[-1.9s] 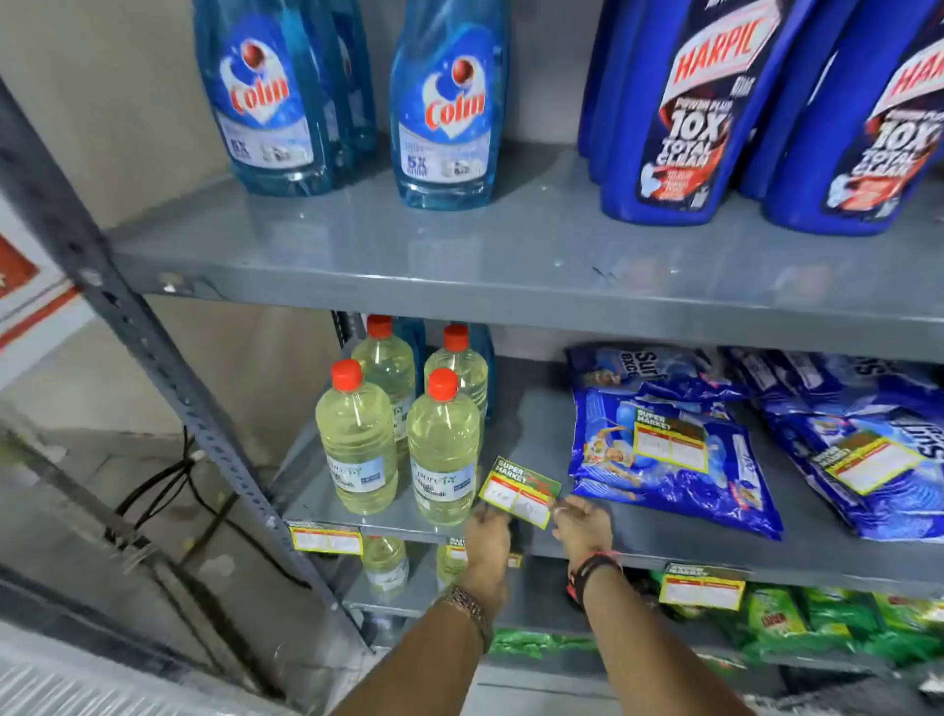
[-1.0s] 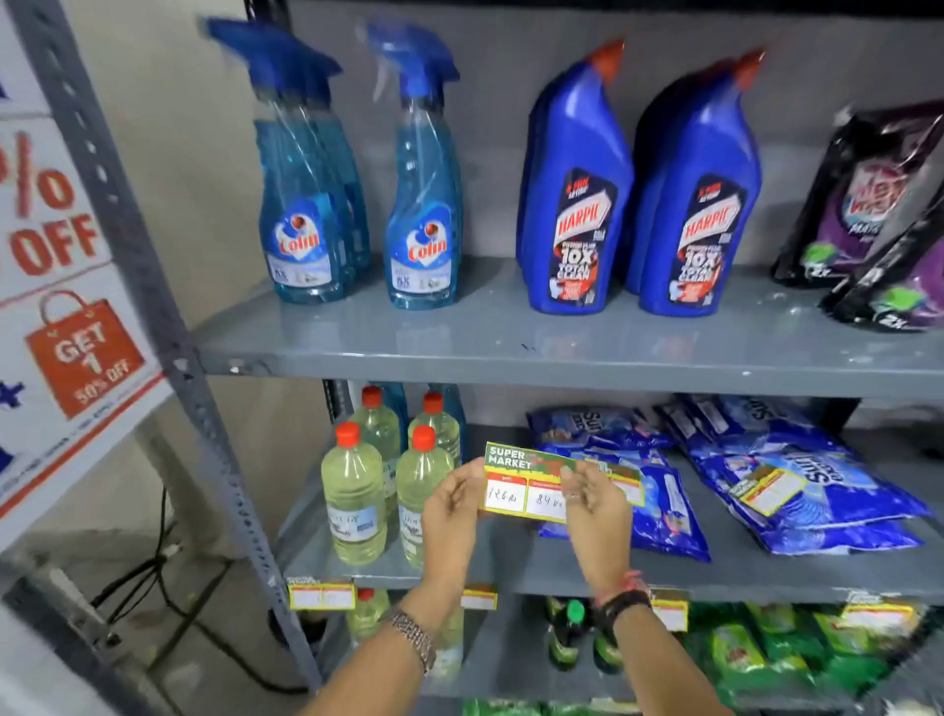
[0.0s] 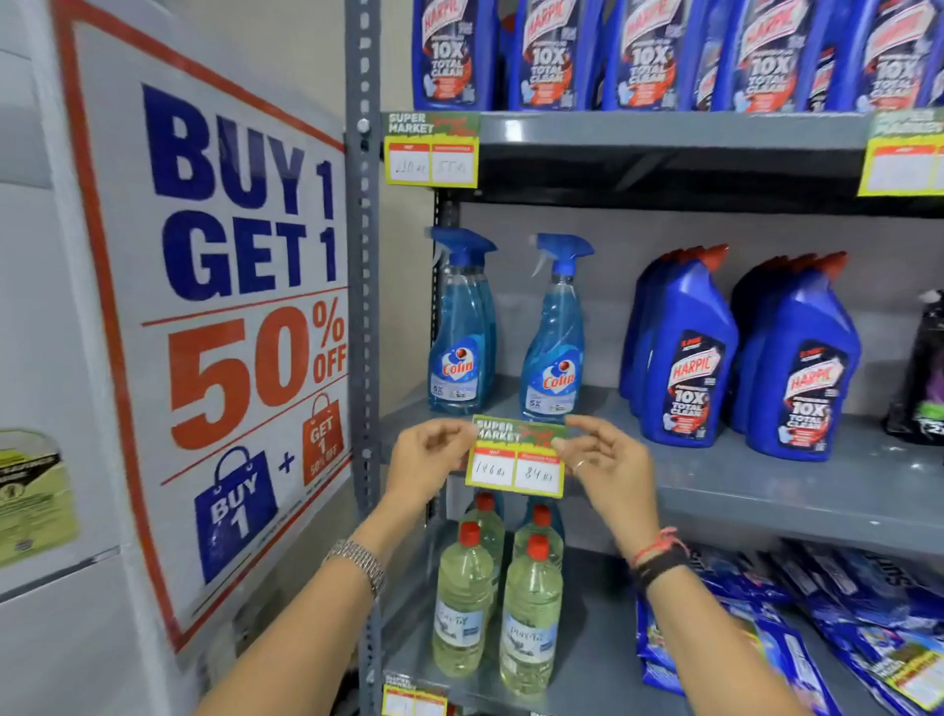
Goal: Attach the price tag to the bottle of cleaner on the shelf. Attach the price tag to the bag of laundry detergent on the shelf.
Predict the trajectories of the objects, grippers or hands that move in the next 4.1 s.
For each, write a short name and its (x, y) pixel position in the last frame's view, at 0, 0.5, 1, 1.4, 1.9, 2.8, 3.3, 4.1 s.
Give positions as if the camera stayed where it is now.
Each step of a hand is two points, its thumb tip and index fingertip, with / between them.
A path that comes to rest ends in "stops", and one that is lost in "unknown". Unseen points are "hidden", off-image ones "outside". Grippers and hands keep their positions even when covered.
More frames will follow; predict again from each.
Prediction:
yellow and green price tag (126/84): (516, 456) (477, 490) (479, 485) (478, 490) (479, 487) (456, 486) stops
yellow and green price tag (248/124): (730, 630) (730, 630) (730, 630) (730, 630) (730, 630) (730, 629) (723, 643) outside
left hand: (473, 430)/(475, 434) (441, 465)/(438, 468) (443, 456)/(438, 465) (473, 453)/(476, 443) (446, 460)/(460, 435) (713, 645)/(712, 633) (713, 622)/(698, 620) (930, 381)/outside
right hand: (555, 444)/(563, 423) (506, 468)/(510, 462) (505, 468)/(512, 463) (474, 457)/(498, 440) (512, 464)/(500, 441) (801, 671)/(804, 675) (758, 638)/(758, 655) outside

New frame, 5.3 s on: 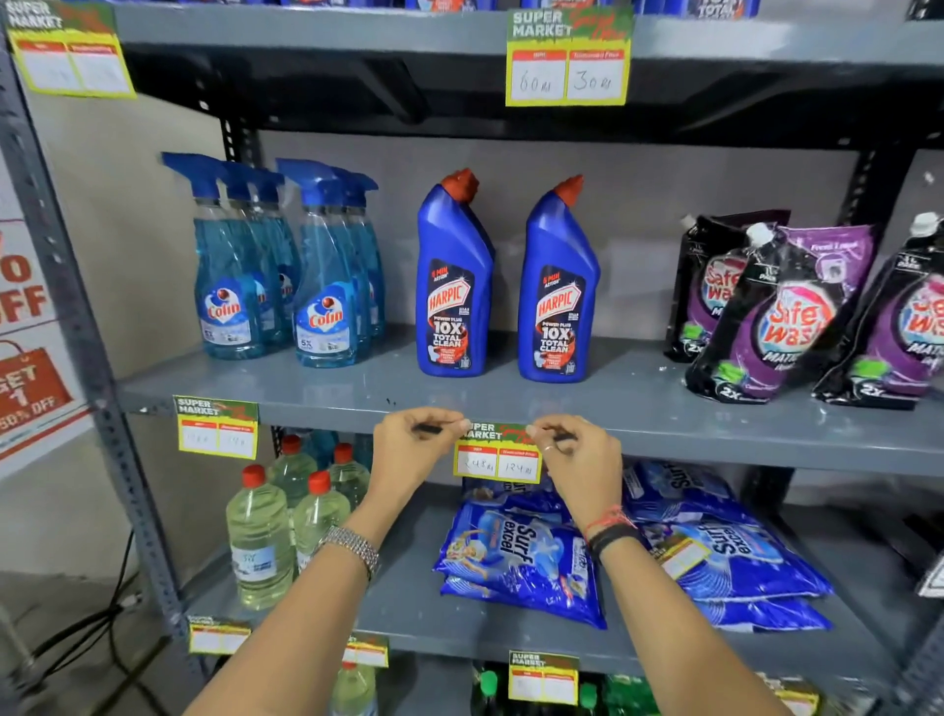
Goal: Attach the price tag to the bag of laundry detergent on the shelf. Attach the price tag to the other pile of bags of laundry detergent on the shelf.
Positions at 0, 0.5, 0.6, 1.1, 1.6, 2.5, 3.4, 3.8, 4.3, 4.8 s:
yellow and green price tag (249/125): (679, 555) (679, 555) (679, 555) (679, 555) (679, 555) (680, 548) (667, 553) (716, 550) (915, 380) outside
left hand: (471, 423)/(466, 421) (472, 411)/(464, 408) (484, 409)/(485, 401) (471, 413)/(484, 403) (600, 564)/(606, 557) (650, 571)/(660, 571) (653, 577)/(648, 576) (691, 579)/(689, 573) (834, 409)/(849, 402) (878, 389)/(873, 378)
right hand: (530, 428)/(533, 432) (517, 422)/(531, 405) (493, 422)/(516, 397) (543, 435)/(523, 407) (752, 554)/(745, 541) (719, 571)/(721, 568) (695, 556)/(694, 563) (756, 568)/(757, 567) outside outside

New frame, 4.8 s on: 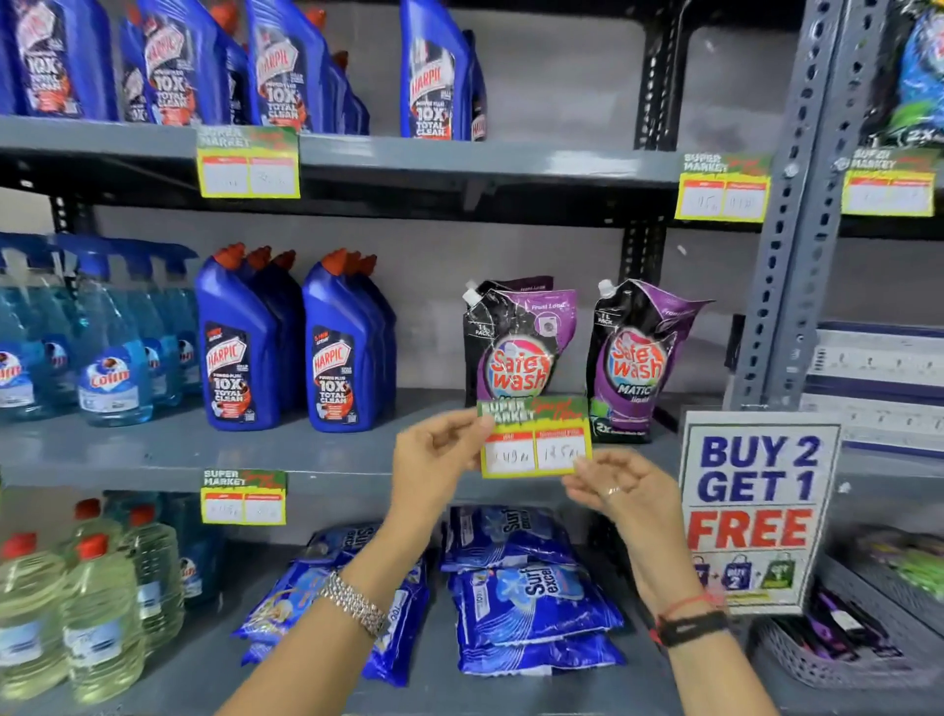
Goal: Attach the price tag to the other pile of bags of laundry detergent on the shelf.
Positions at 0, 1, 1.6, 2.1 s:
yellow and green price tag (249/125): (534, 437) (574, 506) stops
left hand: (489, 424)/(489, 415) (548, 486)/(543, 493) (558, 475)/(550, 459) (546, 476)/(542, 459)
right hand: (579, 465)/(582, 460) (603, 505)/(610, 510) (566, 477)/(596, 458) (617, 467)/(609, 461)

